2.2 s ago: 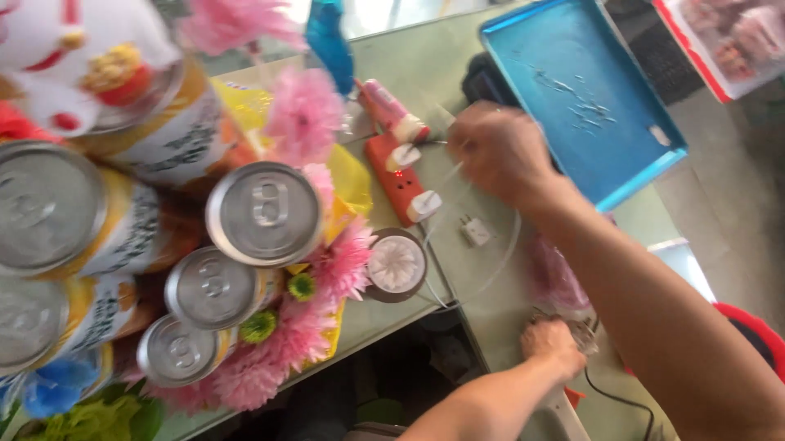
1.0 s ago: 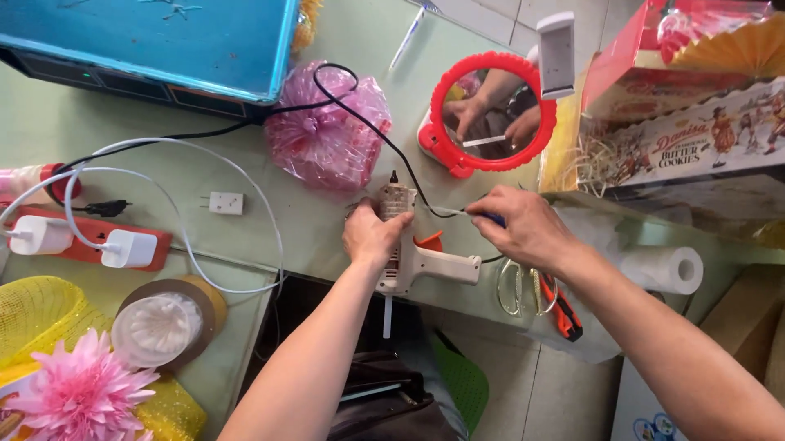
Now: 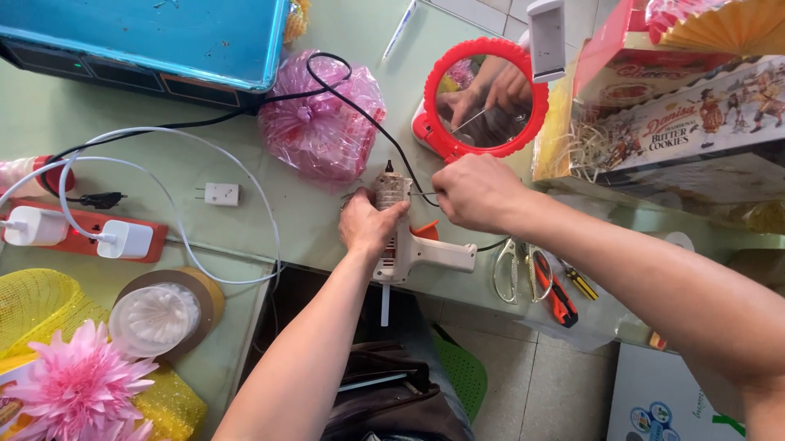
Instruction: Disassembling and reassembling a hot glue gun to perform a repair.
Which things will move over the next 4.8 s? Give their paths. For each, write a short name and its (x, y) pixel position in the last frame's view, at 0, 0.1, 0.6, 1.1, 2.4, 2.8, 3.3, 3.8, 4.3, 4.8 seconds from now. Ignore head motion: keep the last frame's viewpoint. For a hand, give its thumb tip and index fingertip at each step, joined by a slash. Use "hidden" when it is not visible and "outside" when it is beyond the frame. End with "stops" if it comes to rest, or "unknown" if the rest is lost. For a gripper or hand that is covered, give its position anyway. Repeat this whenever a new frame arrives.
blue-handled screwdriver: (432, 194) (426, 193) (418, 192) (419, 193) (452, 174) (454, 198) (447, 176) (419, 180) (391, 170) (378, 173)
right hand: (443, 192)/(448, 200) (452, 202)/(451, 201) (449, 187)/(448, 183) (447, 192)/(447, 190) (482, 191)/(474, 182) (461, 219)/(452, 191) (454, 184)/(450, 166) (429, 190)/(422, 170) (393, 179)/(395, 164) (373, 161)/(392, 149)

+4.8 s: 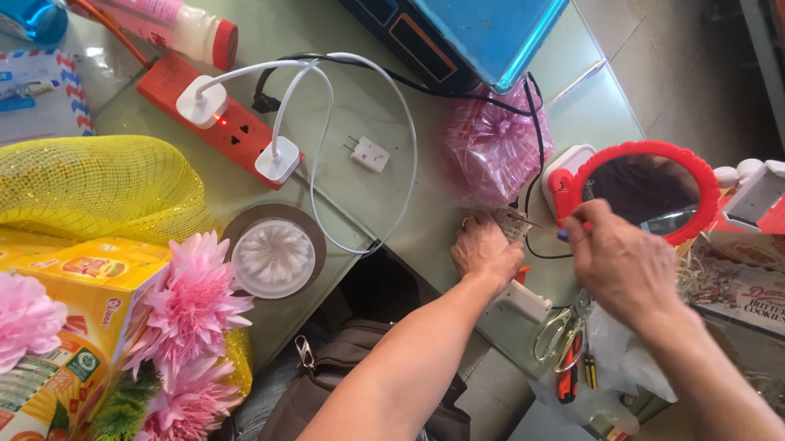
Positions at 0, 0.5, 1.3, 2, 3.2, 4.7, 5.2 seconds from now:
blue-handled screwdriver: (558, 233) (560, 231) (565, 230) (563, 231) (590, 282) (590, 262) (588, 264)
left hand: (516, 245)/(485, 225) (512, 244)/(485, 224) (517, 244)/(487, 223) (516, 244)/(487, 221) (526, 258)/(484, 232) (536, 259)/(492, 231) (537, 259)/(491, 230)
right hand: (566, 223)/(582, 219) (564, 235)/(583, 228) (569, 235)/(595, 227) (570, 227)/(592, 238) (594, 292)/(595, 283) (598, 270)/(598, 262) (597, 269)/(595, 255)

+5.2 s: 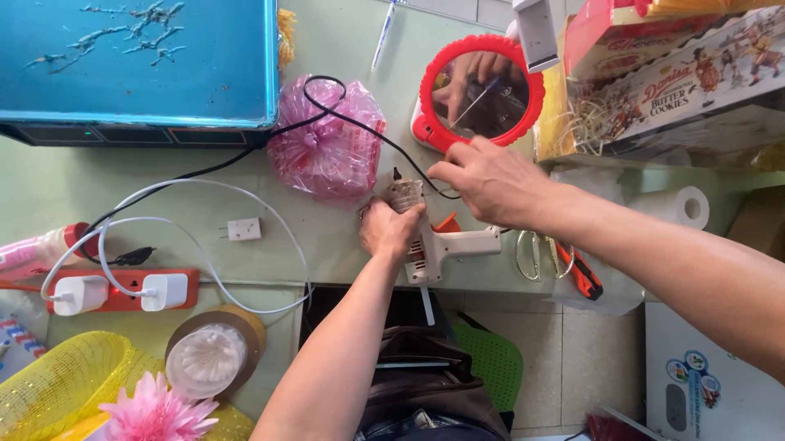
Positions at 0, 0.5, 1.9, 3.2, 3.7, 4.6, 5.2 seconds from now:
white hot glue gun: (427, 240) (425, 240) (427, 239) (425, 262) (434, 235) (472, 240) (498, 235)
blue-handled screwdriver: (449, 189) (446, 190) (459, 188) hidden (580, 180) (553, 217) (493, 182)
left hand: (430, 207)/(390, 208) (428, 206)/(388, 208) (431, 207)/(389, 208) (429, 226)/(422, 220) (437, 206)/(414, 206) (467, 235)/(437, 213) (507, 252)/(472, 220)
right hand: (459, 187)/(448, 177) (454, 184)/(458, 176) (484, 192)/(475, 181) (431, 175)/(431, 194) (607, 172)/(600, 173) (578, 213)/(567, 213) (514, 198)/(507, 176)

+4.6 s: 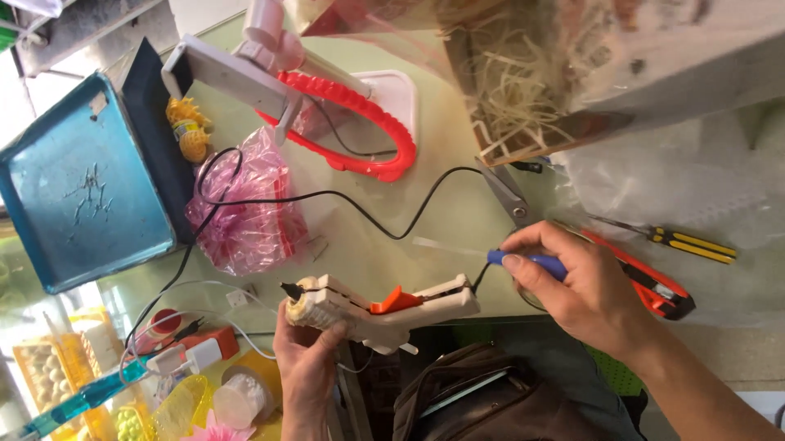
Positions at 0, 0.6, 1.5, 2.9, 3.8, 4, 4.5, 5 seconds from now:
white hot glue gun: (368, 318) (369, 328) (336, 336) (338, 350) (336, 365) (335, 365) (317, 355) (336, 363)
blue-handled screwdriver: (497, 256) (413, 222) (431, 220) stops
left hand: (343, 325)/(316, 300) (374, 354)/(332, 317) (355, 350)/(323, 322) (356, 363)/(323, 335) (367, 377)/(330, 345) (356, 378)/(329, 337) (342, 372)/(318, 327) (357, 381)/(316, 347)
right hand: (508, 264)/(501, 258) (403, 262)/(406, 220) (337, 363)/(326, 317) (336, 385)/(324, 315) (321, 440)/(302, 355) (314, 437)/(290, 360) (309, 410)/(288, 353) (344, 403)/(317, 325)

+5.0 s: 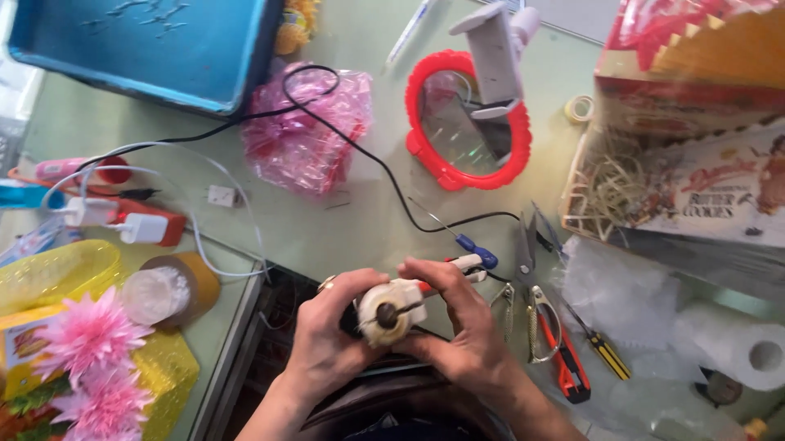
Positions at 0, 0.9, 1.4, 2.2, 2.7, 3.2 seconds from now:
white hot glue gun: (399, 306) (406, 324) (379, 271) (358, 272) (371, 273) (374, 279)
left hand: (400, 331)/(381, 284) (406, 355)/(393, 307) (377, 260)/(365, 232) (363, 249)/(363, 232) (368, 259)/(364, 236) (374, 279)/(357, 239)
right hand: (396, 342)/(408, 267) (410, 349)/(421, 303) (439, 292)/(446, 262) (408, 293)/(407, 270) (406, 305)/(398, 258) (408, 308)/(398, 268)

